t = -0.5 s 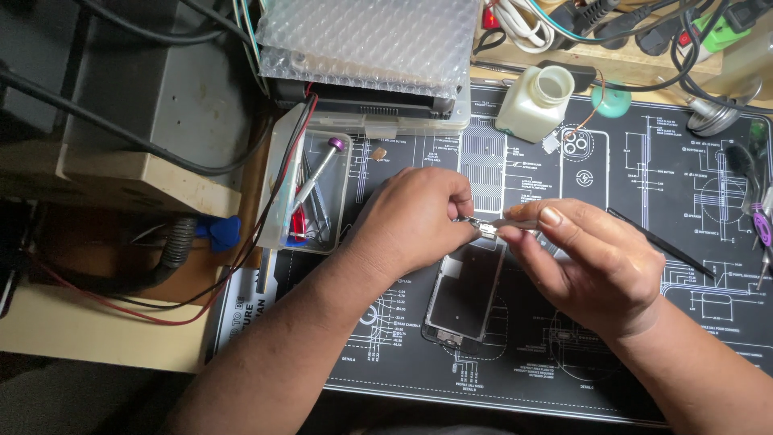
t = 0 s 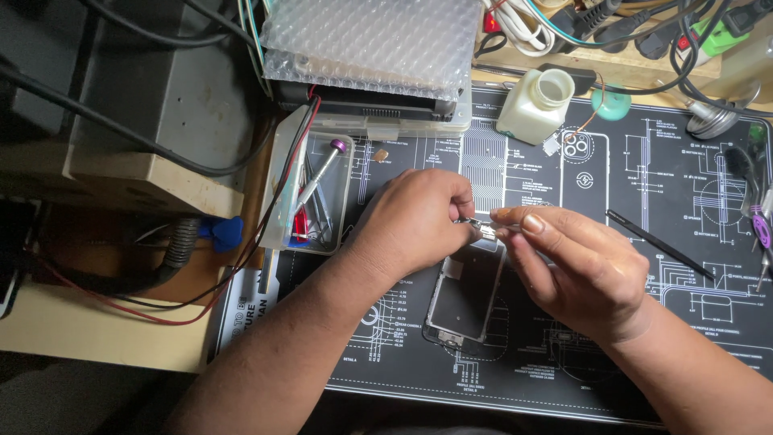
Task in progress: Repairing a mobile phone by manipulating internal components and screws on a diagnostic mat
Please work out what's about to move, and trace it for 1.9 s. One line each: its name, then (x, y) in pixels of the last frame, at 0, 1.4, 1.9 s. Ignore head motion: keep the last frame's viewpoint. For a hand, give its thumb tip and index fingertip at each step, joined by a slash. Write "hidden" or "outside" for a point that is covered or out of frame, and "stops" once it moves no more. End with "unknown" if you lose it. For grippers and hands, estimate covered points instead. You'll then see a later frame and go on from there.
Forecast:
silver precision screwdriver: (517, 227) (674, 147) (635, 167)
phone screen assembly: (466, 289) (462, 268) (455, 266)
left hand: (471, 231)/(466, 221) (463, 203)/(447, 204) (441, 160)/(415, 178)
right hand: (515, 235)/(531, 223) (625, 160)/(628, 148) (587, 175)/(586, 167)

